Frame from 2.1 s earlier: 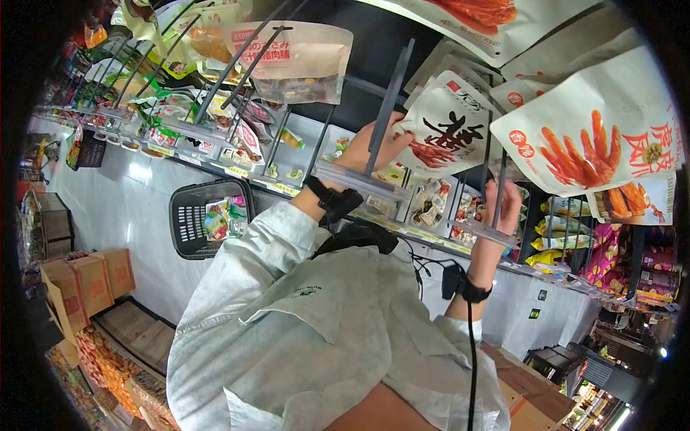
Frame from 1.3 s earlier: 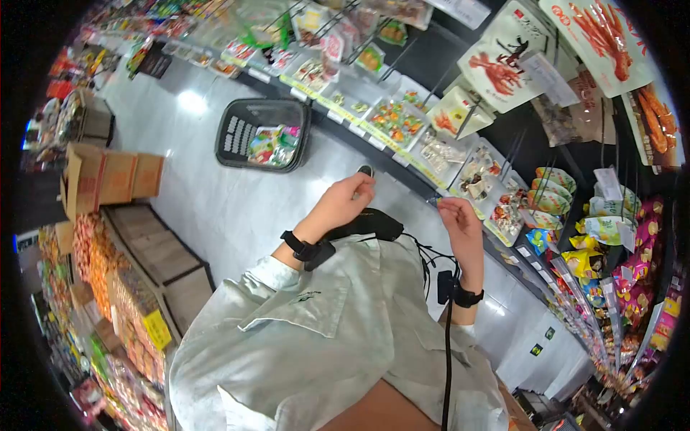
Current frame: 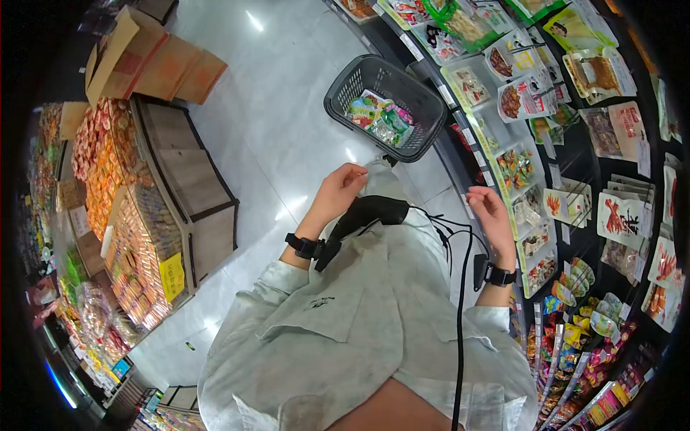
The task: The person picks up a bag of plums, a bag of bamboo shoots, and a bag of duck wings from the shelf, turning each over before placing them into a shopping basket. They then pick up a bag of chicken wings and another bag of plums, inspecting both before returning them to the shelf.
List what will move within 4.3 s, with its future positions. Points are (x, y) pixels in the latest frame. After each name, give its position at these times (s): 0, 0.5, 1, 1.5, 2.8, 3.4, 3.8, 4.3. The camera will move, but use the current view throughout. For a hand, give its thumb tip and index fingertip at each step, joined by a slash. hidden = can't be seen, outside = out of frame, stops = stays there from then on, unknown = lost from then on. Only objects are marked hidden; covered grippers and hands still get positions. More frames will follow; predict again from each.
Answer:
green and red plum pouch: (363, 111) (363, 111) (363, 111) (357, 115) (230, 74) (183, 63) (167, 79) (172, 143)
left hand: (362, 180)/(363, 174) (324, 96)/(322, 98) (321, 106)/(310, 89) (313, 93)/(304, 77) (224, 83)/(243, 69) (186, 78)/(206, 67) (173, 88)/(195, 79) (179, 142)/(197, 131)
right hand: (472, 199)/(470, 191) (458, 143)/(457, 144) (381, 111)/(384, 113) (360, 123)/(363, 118) (262, 95)/(267, 95) (208, 83)/(217, 80) (189, 99)/(198, 96) (203, 163)/(213, 161)

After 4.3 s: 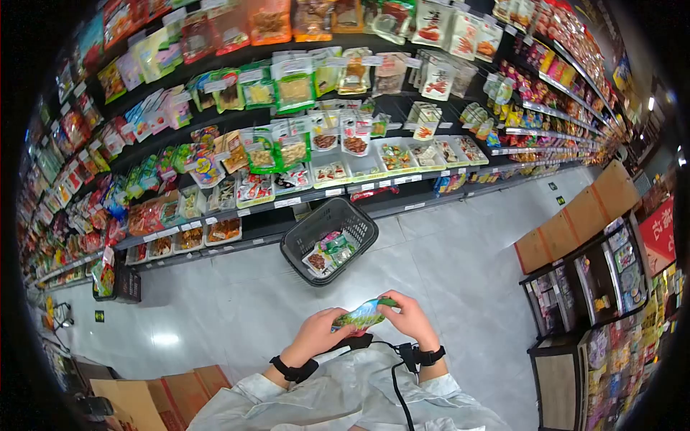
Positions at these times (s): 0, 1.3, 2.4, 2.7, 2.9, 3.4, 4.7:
green and red plum pouch: (363, 316) (513, 201) (469, 156) (445, 176) (414, 199) (315, 239) (151, 230)
left hand: (353, 328)/(348, 315) (498, 205)/(497, 200) (471, 161)/(462, 167) (441, 183)/(441, 191) (416, 213)/(419, 217) (319, 260)/(320, 260) (138, 238)/(140, 237)
right hand: (381, 308)/(381, 301) (529, 205)/(528, 203) (472, 139)/(470, 141) (446, 152)/(444, 154) (423, 183)/(414, 182) (316, 219)/(307, 222) (158, 219)/(158, 217)

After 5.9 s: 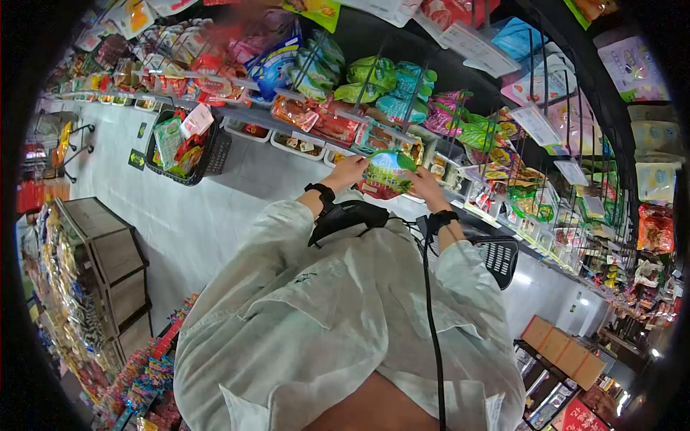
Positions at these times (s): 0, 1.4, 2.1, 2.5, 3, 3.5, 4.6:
green and red plum pouch: (386, 175) (387, 134) (394, 120) (401, 117) stops
left hand: (368, 160)/(363, 165) (372, 133)/(370, 126) (381, 140)/(390, 110) (357, 160)/(359, 153) (276, 153)/(281, 152) (284, 200)/(284, 204) (418, 273)/(417, 276)
right hand: (407, 171)/(407, 173) (409, 135)/(414, 140) (396, 142)/(409, 116) (389, 151)/(391, 139) (404, 202)/(403, 195) (353, 345)/(354, 342) (387, 366)/(384, 364)

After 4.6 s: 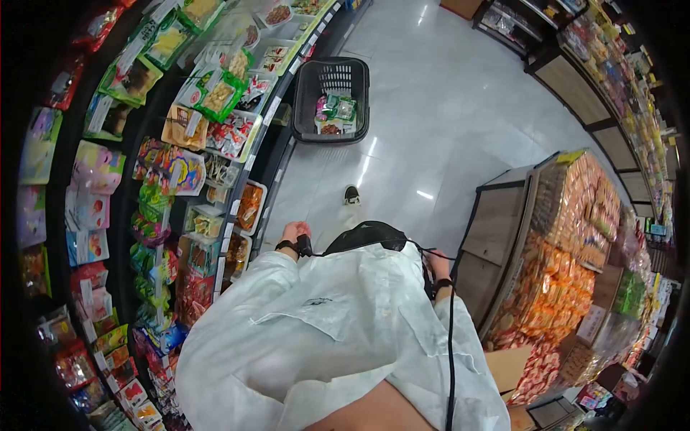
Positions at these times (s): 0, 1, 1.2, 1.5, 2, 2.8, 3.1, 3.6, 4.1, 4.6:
green bamboo shoots bag: (342, 110) (342, 110) (342, 110) (342, 110) (342, 110) (332, 106) (328, 72) (335, 20) (406, 109) (367, 200)
left hand: (298, 220)/(302, 221) (325, 161)/(327, 157) (329, 160)/(330, 157) (325, 144)/(329, 144) (364, 136)/(337, 153) (370, 134)/(343, 153) (377, 140)/(360, 138) (337, 61)/(303, 65) (421, 132)/(406, 132) (382, 227)/(365, 222)
right hand: (429, 252)/(425, 255) (457, 108)/(458, 109) (437, 59)/(437, 63) (394, 35)/(392, 38) (335, 81)/(336, 83) (332, 107)/(337, 105) (325, 66)/(326, 67) (349, 7)/(351, 7) (419, 78)/(402, 71) (371, 164)/(363, 159)

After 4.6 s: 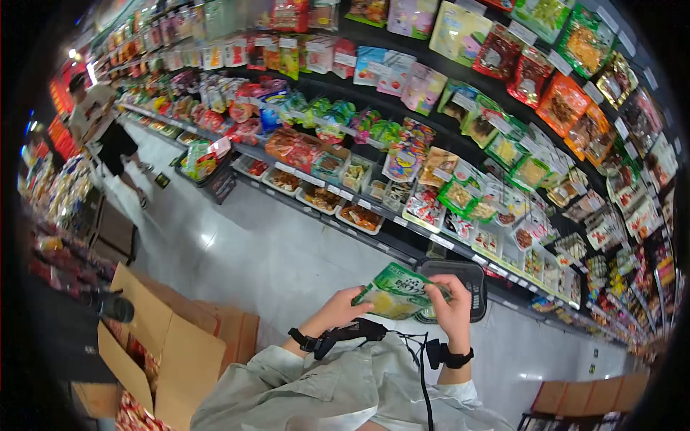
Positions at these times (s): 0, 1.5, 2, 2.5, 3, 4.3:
green bamboo shoots bag: (397, 293) (491, 203) (513, 158) (518, 156) (514, 150) hidden
left hand: (372, 306)/(375, 294) (468, 207)/(465, 207) (504, 146)/(500, 151) (511, 146)/(506, 148) (506, 143)/(500, 147) (403, 194)/(404, 197)
right hand: (430, 287)/(433, 282) (508, 202)/(511, 197) (524, 162)/(525, 161) (529, 161)/(530, 162) (524, 156)/(527, 155) (483, 259)/(482, 258)

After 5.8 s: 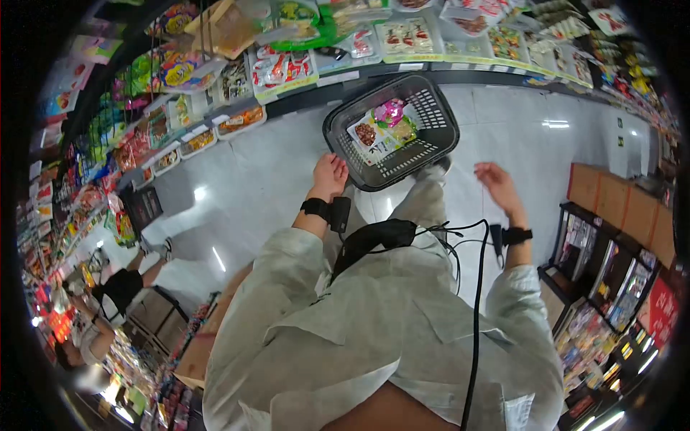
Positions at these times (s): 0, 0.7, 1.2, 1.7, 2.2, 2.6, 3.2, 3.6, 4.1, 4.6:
white and yellow meat snack bag: (369, 138) (366, 136) (376, 127) (382, 128) (430, 203) (432, 259) (446, 292) (479, 281) (530, 238) (528, 139)
left hand: (332, 154)/(333, 156) (367, 143)/(358, 148) (375, 134)/(373, 136) (370, 150)/(376, 147) (380, 273)/(394, 255) (373, 314)/(379, 299) (406, 316)/(407, 290) (453, 302)/(451, 285) (507, 262)/(501, 249) (517, 136)/(513, 129)
right hand: (481, 174)/(477, 168) (384, 142)/(384, 144) (394, 134)/(395, 134) (451, 119)/(449, 116) (501, 221)/(501, 176) (473, 268)/(472, 242) (481, 308)/(481, 287) (518, 281)/(509, 269) (551, 243)/(546, 232) (554, 138)/(546, 129)

